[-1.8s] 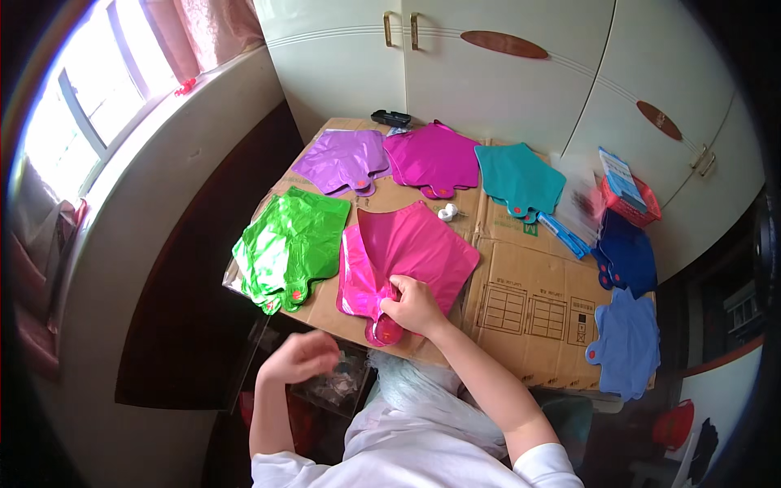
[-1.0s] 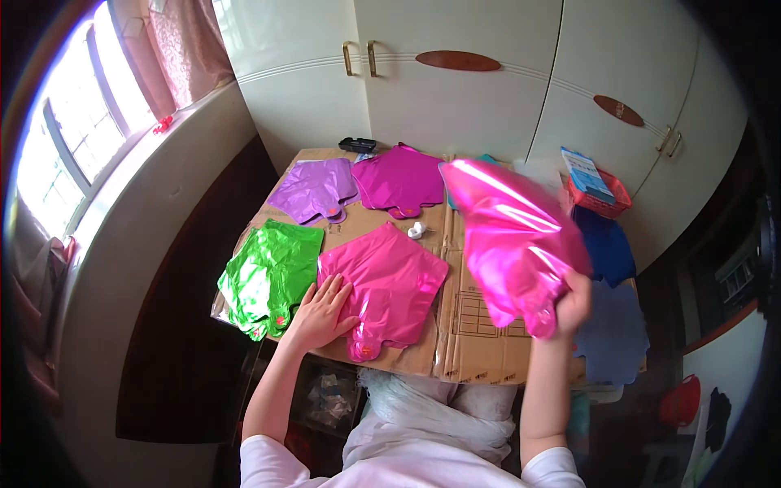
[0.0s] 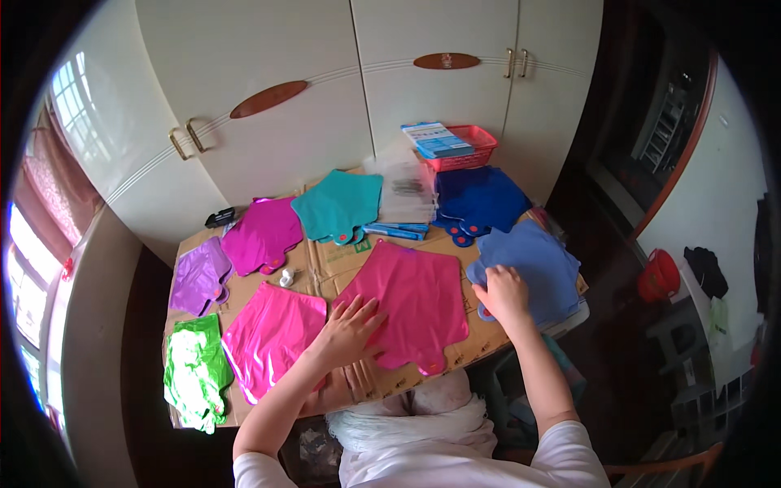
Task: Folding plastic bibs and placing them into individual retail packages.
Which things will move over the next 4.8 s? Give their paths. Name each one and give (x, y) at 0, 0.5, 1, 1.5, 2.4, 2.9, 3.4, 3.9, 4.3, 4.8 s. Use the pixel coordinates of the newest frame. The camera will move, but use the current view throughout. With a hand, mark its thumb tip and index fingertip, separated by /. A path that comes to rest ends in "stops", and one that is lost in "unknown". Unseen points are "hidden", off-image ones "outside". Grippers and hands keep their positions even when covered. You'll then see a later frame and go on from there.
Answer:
light blue bib: (535, 268) (534, 269) (581, 278) (558, 148) (487, 185) (484, 195) (485, 190) (463, 147) (434, 98) (345, 201)
dark blue bib: (480, 199) (480, 199) (480, 199) (480, 199) (480, 199) (480, 199) (458, 198) (549, 173) (362, 96) (284, 211)
left hand: (381, 347)/(382, 310) (456, 308)/(470, 278) (477, 296)/(482, 286) (478, 300)/(483, 284) (442, 288)/(450, 274) (441, 265)/(447, 251) (455, 236)/(454, 211) (459, 233)/(462, 221) (392, 224)/(385, 202) (294, 252)/(289, 240)
right hand: (481, 282)/(491, 277) (491, 280)/(500, 284) (617, 282)/(606, 273) (532, 186)/(532, 183) (473, 207)/(475, 211) (455, 216)/(459, 217) (461, 208)/(465, 211) (580, 164)/(586, 161) (393, 140)/(382, 137) (324, 235)/(328, 235)

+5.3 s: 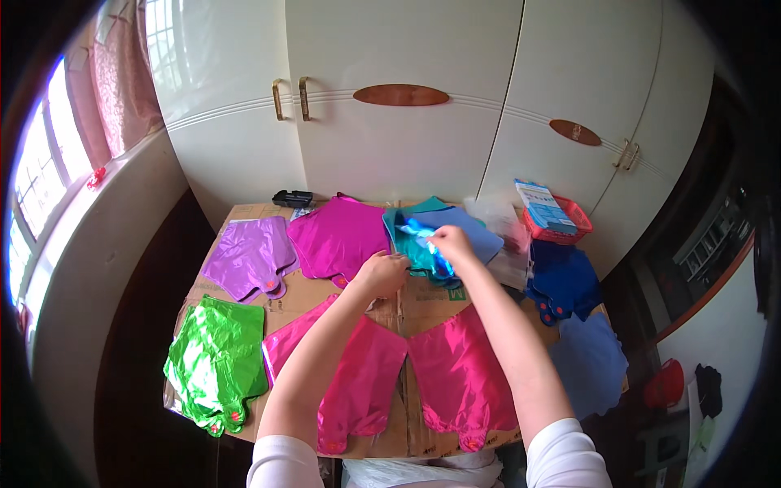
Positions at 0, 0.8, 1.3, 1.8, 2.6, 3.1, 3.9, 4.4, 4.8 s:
light blue bib: (461, 232) (375, 189) (341, 232) (358, 216) (246, 195) (258, 246) stops
dark blue bib: (419, 229) (312, 181) (260, 241) hidden hidden (194, 270) (196, 246) (197, 246) (202, 242)
teal bib: (415, 242) (320, 191) (317, 207) (315, 220) hidden hidden hidden hidden hidden
magenta bib: (338, 237) (338, 237) (338, 237) (327, 253) hidden hidden hidden hidden hidden
light purple bib: (250, 256) (250, 256) (250, 256) (250, 256) (250, 256) (250, 256) (247, 285) (247, 278) (250, 275)
left hand: (402, 275)/(405, 265) (318, 261)/(317, 253) (308, 277)/(308, 268) (322, 281)/(327, 270) (278, 278)/(276, 268) (234, 300)/(229, 291) (234, 292)/(236, 281) (239, 299)/(238, 284) (245, 298)/(240, 282)
right hand: (425, 239)/(431, 241) (351, 228)/(355, 231) (326, 268)/(332, 262) (342, 242)/(344, 243) (260, 234)/(258, 232) (255, 296)/(259, 290) (245, 280)/(250, 277) (247, 276)/(251, 275) (251, 273)/(255, 270)

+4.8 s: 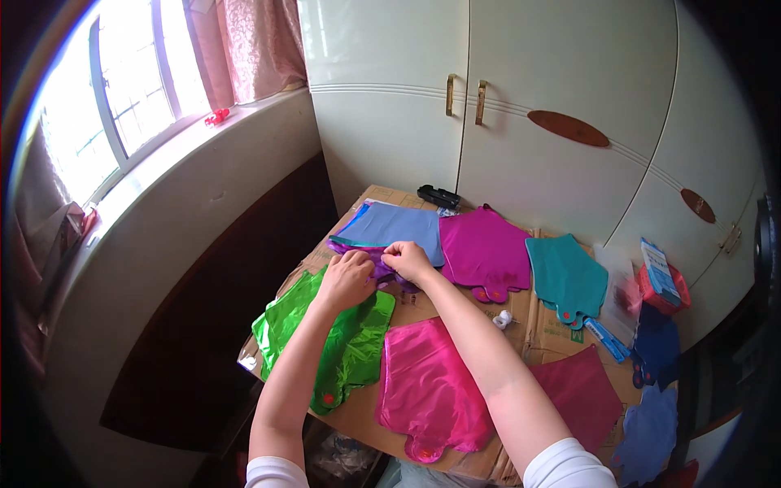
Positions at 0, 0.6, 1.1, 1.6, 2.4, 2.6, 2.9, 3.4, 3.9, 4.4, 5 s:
shiny pink bib: (574, 396) (574, 396) (574, 396) (574, 396) (574, 396) (574, 396) (574, 396) (585, 386) (592, 380) (590, 397) hidden
light blue bib: (394, 229) (377, 269) (357, 315) (328, 320) (495, 367) (550, 376) (625, 382) (583, 419) (536, 429) (529, 443) (532, 448)
dark blue bib: (358, 213) (341, 243) (322, 279) (268, 334) (413, 368) (470, 375) (557, 376) (532, 405) (481, 405) (471, 416) (476, 428)
light purple bib: (376, 259) (455, 170) (288, 297) (283, 291) (444, 133) (651, 158) hidden hidden hidden hidden hidden
shiny green bib: (327, 339) (327, 339) (327, 339) (275, 407) (437, 243) (623, 226) (588, 459) (650, 435) (592, 383) (590, 400) hidden
left hand: (372, 281)/(371, 263) (375, 282)/(379, 271) (294, 311)/(291, 301) (268, 361)/(265, 349) (300, 374)/(296, 357) (299, 376)/(296, 361) (444, 426)/(455, 411) (483, 473)/(495, 462) outside/(506, 479) outside outside
right hand: (381, 257)/(384, 256) (483, 163)/(489, 165) (314, 352)/(318, 352) (305, 370)/(310, 368) (489, 217)/(489, 209) (675, 275)/(682, 270) (579, 454)/(584, 449) (561, 463)/(569, 442) (578, 411)/(591, 388) (577, 409)/(586, 390) (547, 375)/(544, 370)

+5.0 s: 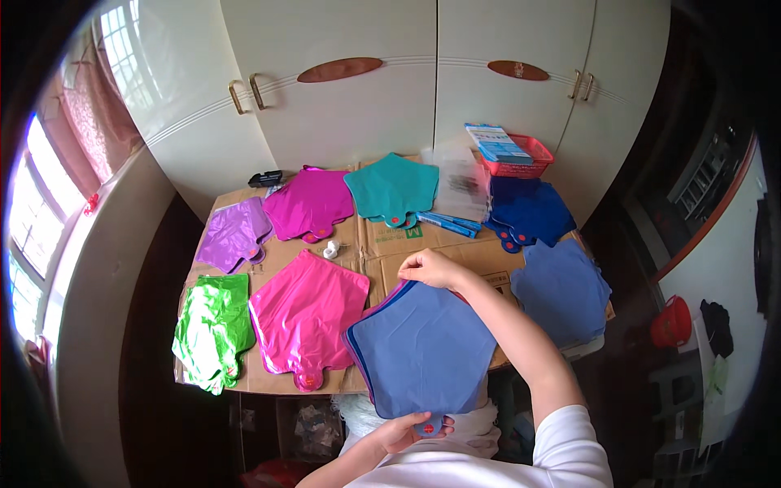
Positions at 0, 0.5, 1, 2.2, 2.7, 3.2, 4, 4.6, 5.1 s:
light blue bib: (423, 348) (430, 348) (434, 345) (428, 339) (431, 337) (435, 328) (428, 294) stops
left hand: (428, 411)/(446, 413) (410, 390)/(438, 397) (415, 385)/(446, 392) (439, 398)/(453, 397) (437, 383)/(457, 391) (444, 374)/(458, 384) (435, 335)/(447, 346) (391, 308)/(392, 304) (394, 298)/(377, 290)
right hand: (399, 278)/(399, 275) (415, 274)/(425, 280) (426, 271)/(437, 272) (419, 270)/(427, 269) (416, 260)/(429, 262) (423, 255)/(433, 258) (420, 281)/(420, 272) (419, 282)/(417, 270) (419, 280)/(412, 271)

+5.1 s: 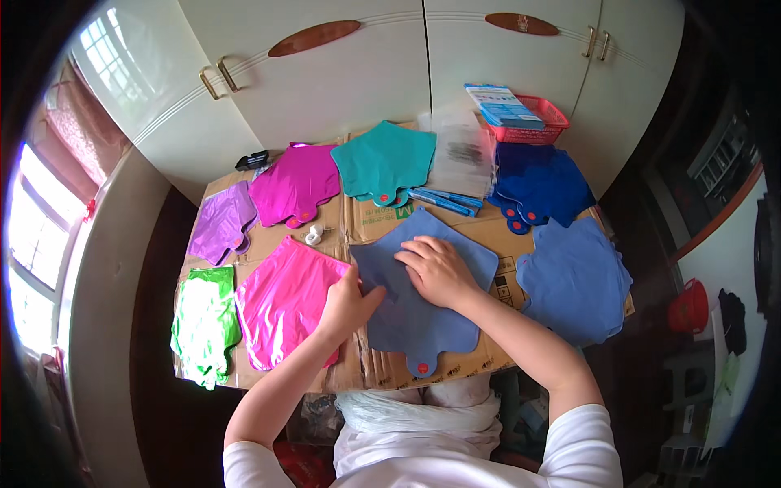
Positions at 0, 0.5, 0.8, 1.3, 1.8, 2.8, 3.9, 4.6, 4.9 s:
shiny pink bib: hidden hidden (388, 262) (402, 267) (406, 287) (404, 292) (406, 298) (411, 302) (414, 300)
light blue bib: (423, 287) (422, 287) (433, 293) (438, 295) (439, 296) (442, 285) (440, 282) (444, 289) (447, 288)
left hand: (382, 288)/(364, 278) (378, 294)/(360, 292) (390, 302)/(379, 299) (406, 305)/(398, 301) (408, 303)/(404, 286) unknown
right hand: (411, 267)/(402, 256) (412, 268)/(397, 259) (412, 269)/(398, 256) (415, 265)/(409, 250) (414, 254)/(422, 248) (404, 300)/(410, 288) (417, 354)/(415, 331) (441, 251)/(457, 232) (458, 254)/(466, 248)

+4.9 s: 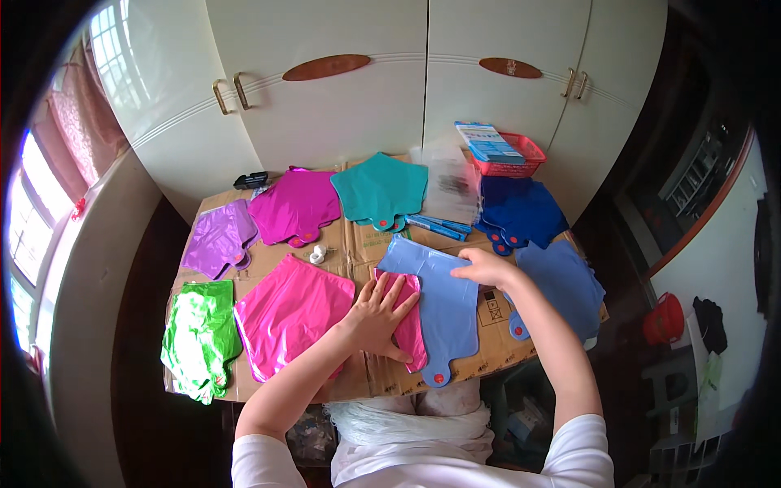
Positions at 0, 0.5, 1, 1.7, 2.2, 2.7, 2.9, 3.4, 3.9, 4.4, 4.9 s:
shiny pink bib: (409, 317) (411, 321) (414, 308) (413, 310) (411, 303) (410, 302) (410, 303) (410, 302) (411, 312) (413, 307) (420, 317)
light blue bib: (439, 305) (436, 305) (400, 261) (396, 259) (393, 258) (392, 258) (392, 258) (394, 258) (394, 258) (436, 376) (441, 365)
right hand: (450, 274)/(455, 270) (451, 297)/(459, 288) (418, 315)/(415, 290) (415, 323)/(409, 302) (414, 326)/(403, 306) (413, 327)/(401, 307) (412, 326)/(402, 306) (412, 327)/(401, 307) (411, 328)/(405, 316) (410, 328)/(400, 308) (431, 299)/(426, 288)

